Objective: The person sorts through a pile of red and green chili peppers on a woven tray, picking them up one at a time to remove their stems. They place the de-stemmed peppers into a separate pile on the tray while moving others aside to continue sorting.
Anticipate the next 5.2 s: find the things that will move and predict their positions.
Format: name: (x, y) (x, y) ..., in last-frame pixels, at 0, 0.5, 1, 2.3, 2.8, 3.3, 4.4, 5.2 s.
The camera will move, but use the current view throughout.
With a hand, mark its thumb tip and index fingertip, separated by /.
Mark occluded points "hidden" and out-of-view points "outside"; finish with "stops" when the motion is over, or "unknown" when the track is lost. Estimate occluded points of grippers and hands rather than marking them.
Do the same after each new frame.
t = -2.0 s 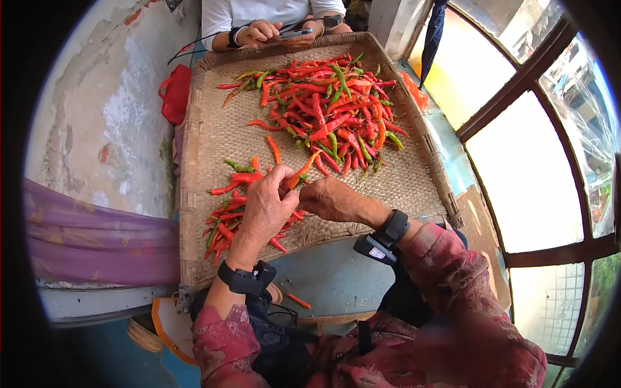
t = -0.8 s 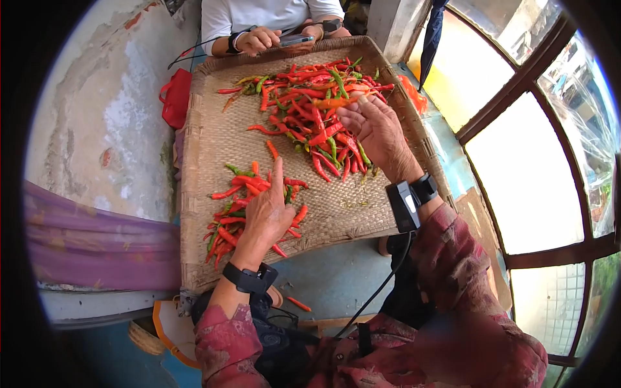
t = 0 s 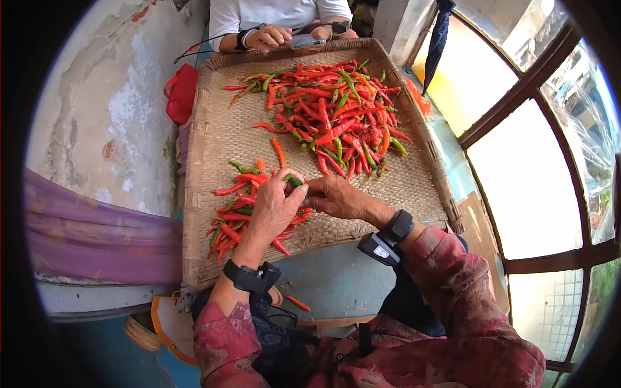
dark green chili pepper: (294, 180) (306, 187) (314, 137) (391, 93) stops
glossy red chili pepper: hidden hidden hidden (299, 170) (305, 184) hidden hidden hidden
small orange-red chili pepper: hidden hidden hidden (303, 180) (269, 161) (293, 166) hidden hidden
wrinkled light green chili pepper: (244, 168) (244, 168) (244, 168) (244, 168) (244, 168) (244, 168) (238, 164) (292, 161)
left hand: (304, 186)/(300, 183) (291, 177)/(284, 171) (297, 219)/(298, 205) (300, 185)/(297, 182) (267, 167)/(263, 159) (291, 176)/(287, 161) (267, 187)/(249, 162) (283, 199)/(285, 184)
right hand: (304, 204)/(304, 197) (325, 191)/(325, 193) (341, 132)/(337, 141) (300, 200)/(304, 200) (307, 208)/(317, 206) (315, 167)/(317, 183) (308, 191)/(314, 198) (321, 171)/(316, 168)

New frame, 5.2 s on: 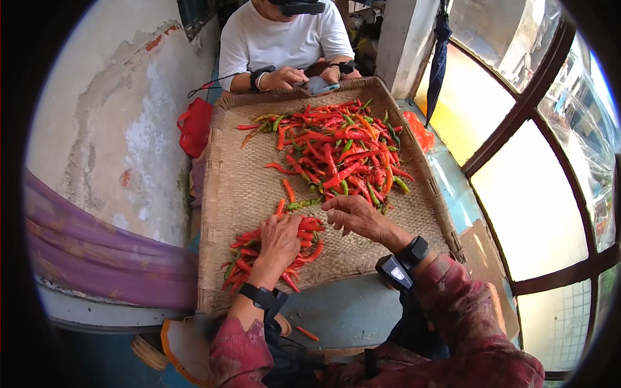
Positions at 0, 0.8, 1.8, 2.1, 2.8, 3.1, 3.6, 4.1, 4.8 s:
thick red chili pepper: hidden (312, 226) (310, 221) (312, 222) (319, 223) (318, 245) (337, 168) hidden hidden
long red chili pepper: hidden (320, 213) (321, 210) (322, 209) (305, 217) (308, 219) (297, 212) (323, 250) (336, 270)
left hand: (293, 237)/(296, 223) (316, 232)/(306, 224) (316, 231)/(318, 219) (318, 233)/(318, 214) (309, 226)/(305, 217) (312, 227)/(310, 221) (300, 218)/(297, 214) (310, 226)/(308, 228) (316, 244)/(313, 243)
right hand: (328, 213)/(324, 209) (319, 233)/(326, 231) (315, 230)/(314, 233) (313, 227)/(312, 234) (316, 237)/(317, 240) (315, 245)/(316, 247) (345, 168)/(335, 172) (315, 226)/(312, 219) (322, 254)/(326, 250)

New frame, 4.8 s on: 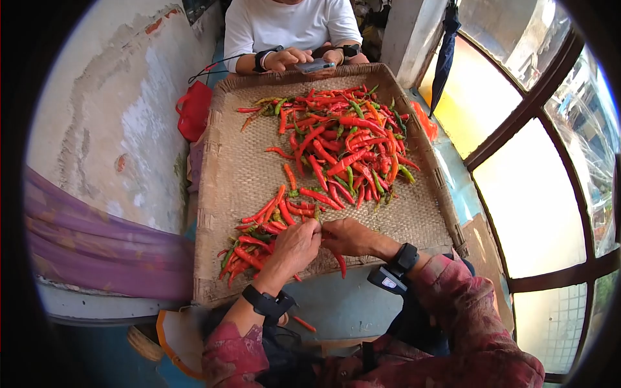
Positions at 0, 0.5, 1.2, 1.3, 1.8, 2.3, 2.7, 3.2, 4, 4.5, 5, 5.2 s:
long red chili pepper: (339, 260) (334, 245) (342, 229) (344, 208) hidden hidden hidden hidden hidden hidden hidden hidden
plump red chili pepper: hidden hidden hidden hidden hidden (339, 224) (342, 230) (354, 219) (339, 214) (393, 169) stops
left hand: (318, 233)/(315, 231) (301, 200)/(294, 185) (320, 238)/(317, 221) (312, 243)/(311, 226) (313, 229)/(303, 210) (314, 238)/(312, 218) (309, 241)/(312, 219) (297, 242)/(299, 212) (311, 246)/(304, 235) (306, 245)/(307, 231) (306, 242)/(310, 229) (306, 243)/(319, 229)
right hand: (324, 244)/(328, 239) (328, 229)/(327, 223) (341, 217)/(342, 208) (351, 191)/(349, 187) (323, 201)/(323, 188) (329, 234)/(323, 222) (339, 237)/(341, 227) (343, 230)/(348, 224) (335, 233)/(336, 229) (332, 206)/(327, 196) (337, 238)/(321, 225) (337, 234)/(321, 225)

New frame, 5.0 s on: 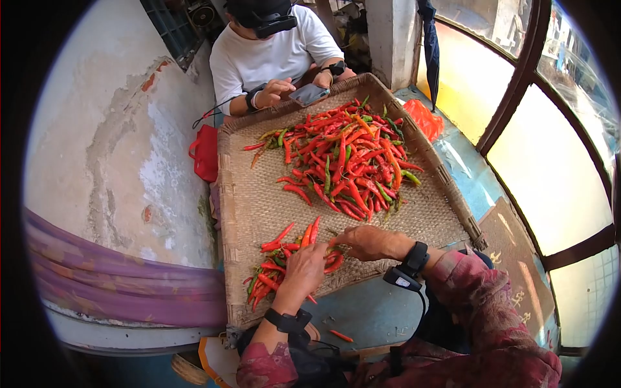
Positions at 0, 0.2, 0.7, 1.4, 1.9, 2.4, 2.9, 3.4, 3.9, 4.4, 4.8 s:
olive green chili pepper: hidden hidden hidden (324, 251) (325, 252) (331, 246) (339, 240) (314, 166) hidden hidden hidden
thin red chili pepper: hidden hidden hidden hidden hidden hidden hidden (325, 255) (328, 256) (339, 233) hidden
left hand: (321, 261)/(324, 248) (321, 261)/(330, 247) (321, 264)/(337, 253) (326, 259)/(326, 243) (327, 260)/(326, 245) (324, 259)/(319, 251) (323, 265)/(317, 257) (325, 262)/(319, 253) (332, 261)/(328, 254) (329, 269)/(324, 261) (332, 260)/(331, 255)
right hand: (351, 253)/(335, 243) (349, 249)/(334, 243) (350, 252)/(353, 248) (339, 221)/(338, 211) (339, 255)/(333, 246) (350, 235)/(347, 230) (356, 232)/(353, 229) (342, 224)/(338, 213) (341, 260)/(335, 253) (356, 241)/(354, 234) (342, 239)/(335, 228)

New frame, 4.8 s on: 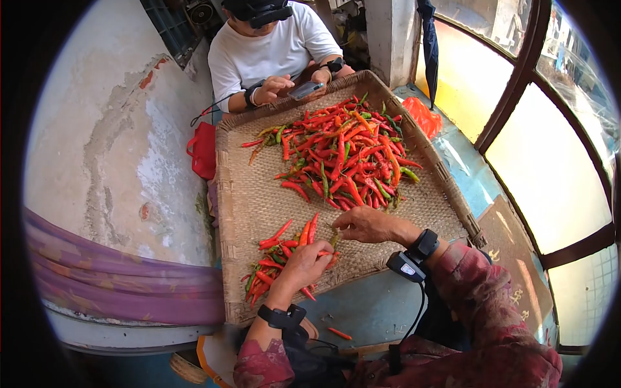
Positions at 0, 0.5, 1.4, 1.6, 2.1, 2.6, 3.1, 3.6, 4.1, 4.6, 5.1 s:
slim orange-red chili pepper: (328, 254) (327, 250) (334, 231) (332, 215) hidden hidden hidden hidden hidden hidden hidden
wavy orange-red chili pepper: hidden hidden hidden hidden (326, 262) (331, 254) (326, 202) hidden hidden hidden hidden
tapered red chili pepper: hidden (313, 227) (313, 227) (313, 227) (313, 227) (313, 227) (317, 223) (328, 233) (337, 243) (346, 228) hidden
left hand: (331, 257)/(329, 252) (330, 254)/(330, 246) (328, 259)/(323, 248) (328, 266)/(326, 258) (324, 265)/(327, 256) (321, 246)/(319, 240) (313, 248)/(313, 228) (316, 241)/(320, 231) (329, 248)/(329, 242) (333, 251)/(329, 242) (332, 263)/(328, 256)
right hand: (341, 236)/(334, 225) (340, 266)/(338, 257) (341, 240)/(343, 238) (340, 203)/(345, 212) (346, 172)/(341, 168) (342, 257)/(344, 252) (340, 206)/(337, 204) (331, 236)/(321, 216) (343, 248)/(343, 239) (362, 226)/(365, 223) (345, 252)/(349, 249)

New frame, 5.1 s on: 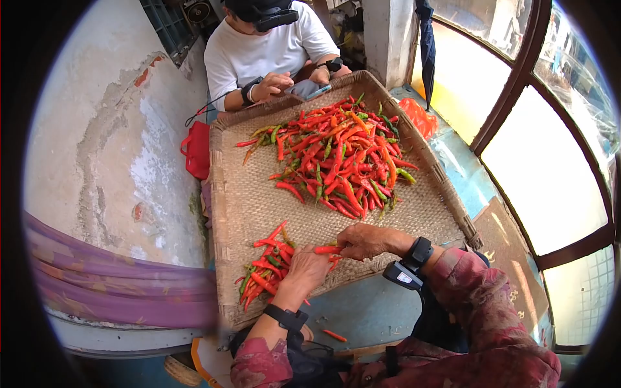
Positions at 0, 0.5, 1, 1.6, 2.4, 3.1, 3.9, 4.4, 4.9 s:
yellow-green chili pepper: hidden hidden hidden hidden hidden (298, 249) (318, 176) (283, 169) (283, 169)
small red chili pepper: hidden hidden hidden hidden hidden hidden hidden (329, 249) (309, 243)
left hand: (327, 265)/(323, 258) (328, 253)/(322, 248) (331, 257)/(325, 249) (322, 254)/(315, 250) (329, 252)/(326, 247) (290, 239)/(289, 222) (327, 257)/(333, 239) (323, 251)/(326, 238) (305, 248)/(307, 234)
right hand: (341, 254)/(345, 252) (327, 228)/(324, 215) (330, 252)/(327, 239) (351, 228)/(350, 226) (340, 260)/(338, 254) (324, 237)/(318, 216) (335, 187)/(331, 173) (342, 246)/(335, 241) (349, 233)/(347, 232)

